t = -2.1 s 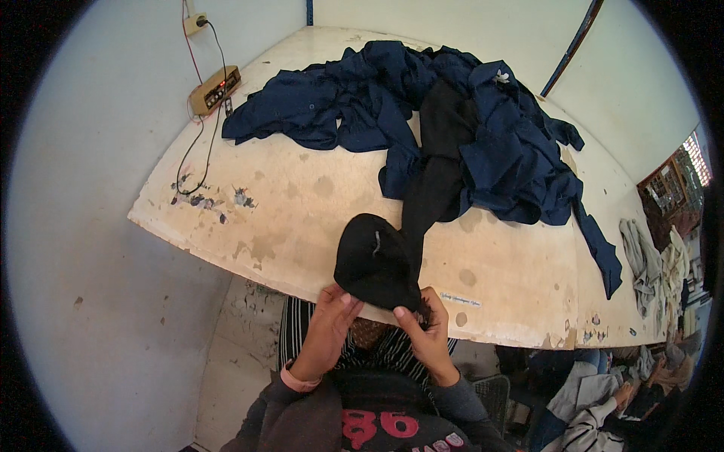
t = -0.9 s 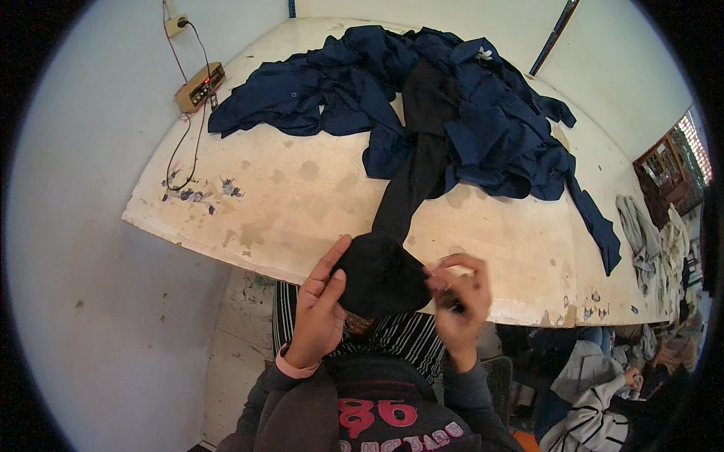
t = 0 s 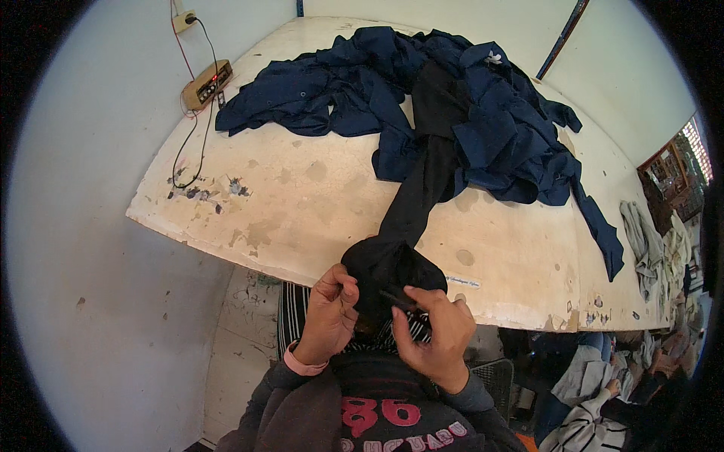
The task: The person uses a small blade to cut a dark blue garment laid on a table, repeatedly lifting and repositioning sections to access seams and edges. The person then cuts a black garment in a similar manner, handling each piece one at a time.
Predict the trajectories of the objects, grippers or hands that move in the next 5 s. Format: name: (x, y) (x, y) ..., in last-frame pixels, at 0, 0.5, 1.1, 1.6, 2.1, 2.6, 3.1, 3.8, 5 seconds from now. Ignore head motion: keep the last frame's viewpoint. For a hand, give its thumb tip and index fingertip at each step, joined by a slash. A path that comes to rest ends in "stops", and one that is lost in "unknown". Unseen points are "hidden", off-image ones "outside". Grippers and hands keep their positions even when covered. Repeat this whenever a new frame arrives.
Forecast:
black garment with white flowers: (425, 183) (426, 181) (430, 179) (429, 175) (430, 173) (451, 178) (442, 173) (439, 175) (436, 179)
small thread snips: (400, 301) (392, 294) (394, 291) (452, 285) (414, 274) (452, 265) (443, 296) (425, 278) (432, 286)
left hand: (350, 286)/(349, 285) (362, 303)/(354, 300) (289, 281)/(281, 256) (337, 259)/(350, 246) (358, 269)/(352, 247) (386, 290)/(401, 278) (377, 278)/(391, 262) (391, 280)/(403, 263) (304, 267)/(331, 263)
right hand: (391, 314)/(403, 291) (391, 303)/(400, 286) (369, 292)/(376, 287) (427, 268)/(422, 266) (391, 274)/(396, 260) (424, 260)/(432, 254) (423, 280)/(436, 255) (421, 282)/(431, 258) (403, 284)/(414, 280)

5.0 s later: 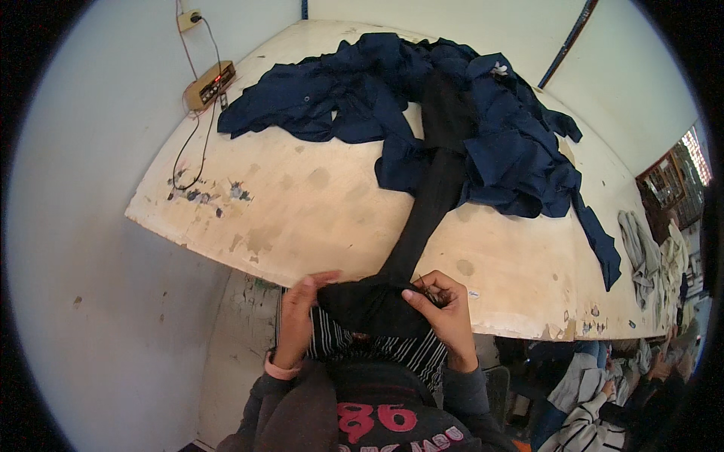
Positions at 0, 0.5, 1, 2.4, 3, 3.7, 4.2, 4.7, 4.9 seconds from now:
small thread snips: (432, 296) (428, 315) (452, 341) hidden hidden (407, 326) (407, 307) (374, 296) (382, 296)
left hand: (304, 275)/(332, 271) (327, 284)/(357, 273) (344, 311)/(349, 268) (356, 331)/(361, 330) (358, 342)/(359, 330) (354, 330)/(348, 315) (343, 319)/(340, 303) (345, 320)/(341, 306) (348, 322)/(343, 307)
right hand: (404, 293)/(414, 290) (388, 330)/(399, 287) (424, 337)/(442, 317) (382, 351)/(364, 345) (382, 350)/(368, 343) (378, 334)/(384, 306) (386, 319)/(392, 295) (371, 308)/(373, 291) (371, 309)/(377, 289)

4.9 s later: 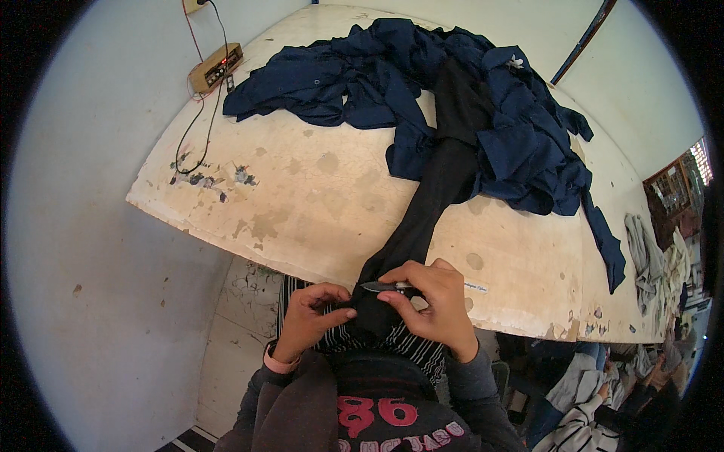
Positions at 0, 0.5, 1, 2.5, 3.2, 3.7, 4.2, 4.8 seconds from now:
black garment with white flowers: (441, 184) (450, 178) (467, 169) (283, 329) (341, 265) (358, 291) (389, 159) (387, 195)
small thread snips: (390, 288) (383, 318) (449, 236) (471, 416) (525, 347) (548, 305) (608, 136) (442, 264)
navy garment with white flower: (525, 141) (525, 141) (525, 141) (479, 229) (521, 162) (554, 109) stops
left hand: (354, 314)/(349, 298) (350, 314)/(355, 306) (367, 356)/(367, 352) (113, 280)/(129, 264) (253, 204)/(248, 201) (194, 246)/(200, 243) (147, 89)/(168, 73) (272, 215)/(261, 199)
right hand: (379, 301)/(386, 281) (387, 321)/(376, 308) (430, 233)/(449, 215) (469, 419)/(431, 395) (567, 115)/(569, 87) (544, 308)/(551, 288) (613, 142)/(624, 129) (441, 265)/(451, 243)

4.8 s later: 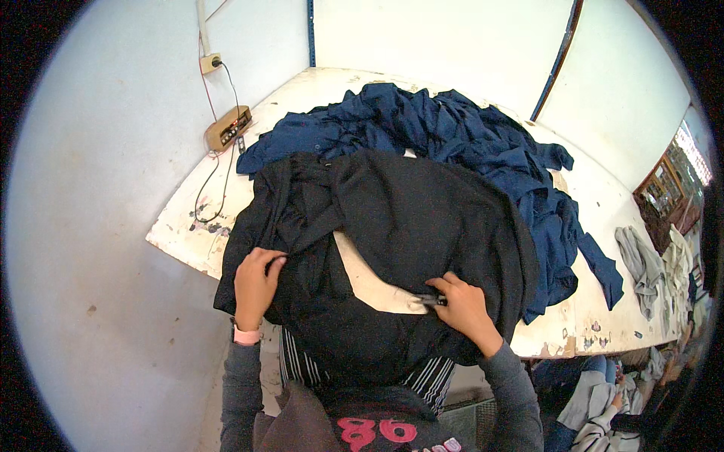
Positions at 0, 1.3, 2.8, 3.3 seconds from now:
black garment with white flowers: (379, 243) (412, 298) (383, 245) (389, 254)
small thread snips: (431, 299) hidden (360, 254) (383, 355)
left hand: (282, 262)/(272, 249) (261, 356)/(287, 325) (321, 246)/(311, 228) (360, 217)/(342, 198)
right hand: (431, 301)/(438, 281) (602, 186)/(605, 175) (367, 264)/(359, 244) (384, 362)/(368, 353)

